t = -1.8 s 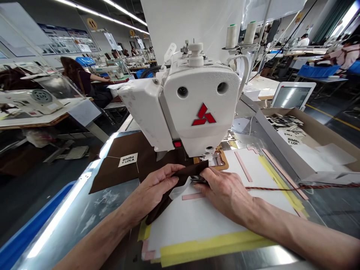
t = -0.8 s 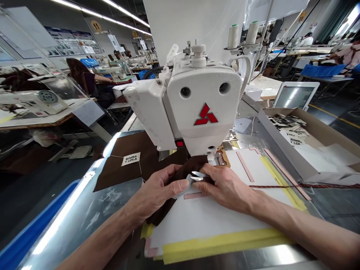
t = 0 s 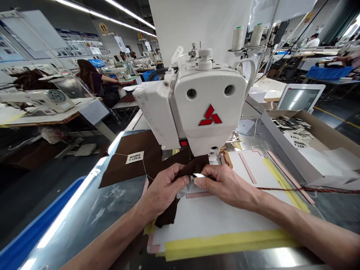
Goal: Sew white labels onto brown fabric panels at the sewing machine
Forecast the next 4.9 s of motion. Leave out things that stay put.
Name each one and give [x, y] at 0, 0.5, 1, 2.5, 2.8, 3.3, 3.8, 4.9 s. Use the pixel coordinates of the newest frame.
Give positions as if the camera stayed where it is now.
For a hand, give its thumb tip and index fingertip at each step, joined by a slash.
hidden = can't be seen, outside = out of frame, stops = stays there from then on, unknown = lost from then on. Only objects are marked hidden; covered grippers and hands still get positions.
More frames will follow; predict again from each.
thread snips on a red cord: [204, 177] [205, 178] [204, 179] [214, 173] [212, 178] [241, 166] [226, 184] [216, 183]
brown fabric panel with white label: [183, 174] [183, 173] [183, 173] [184, 172] [184, 173] [191, 182] stops
left hand: [191, 176]/[190, 177] [190, 175]/[191, 173] [190, 176]/[193, 172] [188, 175]/[191, 173] [189, 175]/[193, 170] [206, 219]/[214, 208] [212, 222]/[217, 218] [206, 212]/[212, 208]
right hand: [196, 181]/[211, 188] [202, 180]/[206, 182] [200, 181]/[204, 182] [206, 174]/[217, 184] [204, 179]/[211, 186] [228, 171]/[234, 173] [223, 188]/[221, 184] [217, 187]/[210, 181]

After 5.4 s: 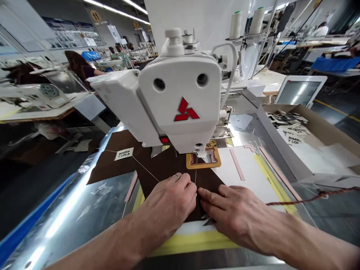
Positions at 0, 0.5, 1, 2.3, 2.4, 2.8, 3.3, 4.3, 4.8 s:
thread snips on a red cord: [209, 220] [207, 221] hidden [220, 173] [223, 181] [205, 179] [199, 177] [198, 179] [197, 181]
brown fabric panel with white label: [180, 184] [184, 180] [184, 180] [177, 176] [176, 173] [169, 177] [168, 177] [169, 179] [169, 182]
left hand: [187, 195]/[188, 203] [191, 188]/[191, 195] [191, 196]/[195, 193] [185, 194]/[194, 193] [181, 184]/[185, 186] [180, 168]/[180, 169] [176, 166]/[175, 165] [179, 168]/[179, 168] [179, 170]/[181, 171]
right hand: [215, 212]/[203, 205] [215, 219]/[207, 210] [216, 212]/[207, 208] [217, 178]/[213, 183] [217, 189]/[209, 183] [202, 185]/[203, 181] [198, 180]/[202, 183] [198, 182]/[201, 188] [200, 185]/[205, 190]

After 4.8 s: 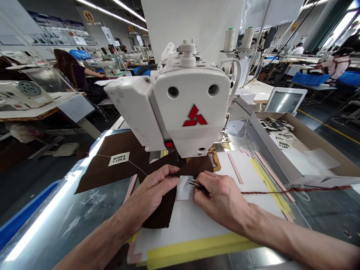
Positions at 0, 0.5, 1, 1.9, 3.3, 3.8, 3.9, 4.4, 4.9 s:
thread snips on a red cord: [199, 185] [205, 185] [201, 185] [204, 184] [210, 183] [230, 169] [223, 176] [211, 190] [211, 191]
brown fabric panel with white label: [171, 187] [169, 186] [171, 188] [168, 182] [167, 181] [183, 190] [182, 189] stops
small white backing paper: [184, 187] [183, 186] [185, 188] [181, 183] [179, 182] hidden hidden hidden hidden
left hand: [182, 175]/[182, 176] [181, 174]/[180, 172] [183, 176]/[183, 176] [178, 173]/[173, 167] [175, 171]/[170, 167] [209, 246]/[216, 236] [208, 246]/[215, 237] [201, 224]/[209, 218] [201, 223]/[207, 218]
right hand: [202, 190]/[207, 194] [204, 190]/[211, 198] [201, 189]/[207, 196] [201, 189]/[211, 196] [205, 187]/[217, 196] [224, 172]/[226, 174] [218, 179]/[223, 186] [211, 194]/[211, 196] [212, 193]/[213, 196]

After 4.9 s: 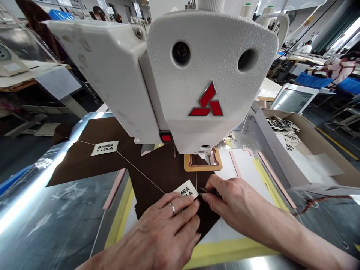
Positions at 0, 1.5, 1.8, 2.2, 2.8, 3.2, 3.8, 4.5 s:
thread snips on a red cord: [209, 192] [216, 184] [208, 195] [212, 218] [212, 199] [213, 188] [207, 189] [207, 188]
brown fabric panel with white label: [174, 190] [166, 183] [168, 186] [182, 180] [184, 180] [184, 183] stops
left hand: [198, 233]/[204, 225] [196, 213]/[196, 199] [199, 237]/[204, 220] [201, 186]/[201, 190] [199, 184]/[198, 188] [196, 183]/[199, 180] [196, 184]/[200, 180] [194, 184]/[198, 183]
right hand: [211, 195]/[211, 198] [212, 194]/[209, 181] [213, 198]/[213, 199] [219, 216]/[218, 221] unknown

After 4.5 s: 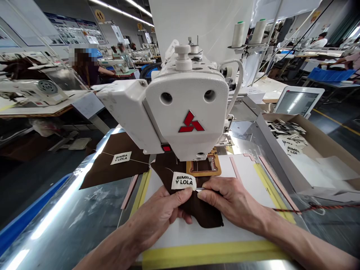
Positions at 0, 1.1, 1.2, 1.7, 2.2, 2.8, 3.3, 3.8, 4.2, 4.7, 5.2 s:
thread snips on a red cord: [206, 191] [208, 190] [216, 191] [207, 192] [206, 189] [207, 190] [205, 193] [205, 191] [213, 194] [212, 204] [203, 199]
brown fabric panel with white label: [184, 187] [184, 188] [184, 189] [183, 191] [182, 189] [184, 191] [184, 191] [184, 191] [183, 192] [182, 192] [169, 193]
left hand: [193, 188]/[198, 187] [195, 189]/[199, 185] [195, 189]/[199, 186] [194, 189]/[197, 193] [192, 189]/[195, 194] [195, 193]/[197, 196] [195, 193]/[197, 196] [194, 192]/[196, 197] [194, 193]/[195, 196] [192, 193]/[193, 202] [179, 206]/[175, 222]
right hand: [201, 192]/[205, 203] [203, 194]/[207, 200] [204, 197]/[204, 191] [203, 193]/[199, 191] [206, 190]/[204, 191] [207, 191]/[204, 191] [208, 194]/[204, 192] [209, 194]/[204, 192] [209, 195]/[206, 194] [201, 214]/[202, 196] [199, 205]/[196, 195]

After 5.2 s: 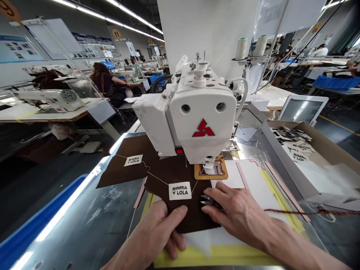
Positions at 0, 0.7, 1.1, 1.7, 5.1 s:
thread snips on a red cord: [210, 200] [220, 198] [248, 187] [149, 188] [314, 221]
brown fabric panel with white label: [180, 192] [180, 204] [180, 201] [169, 203] hidden
brown fabric panel with white label: [130, 161] [130, 161] [130, 161] [110, 177] hidden
left hand: [189, 206]/[184, 221] [147, 187]/[154, 203] [194, 216]/[206, 212] [116, 178]/[115, 183] unknown
right hand: [207, 206]/[204, 197] [215, 202]/[213, 194] [235, 189]/[236, 180] [154, 191]/[155, 194] [344, 223]/[322, 212]

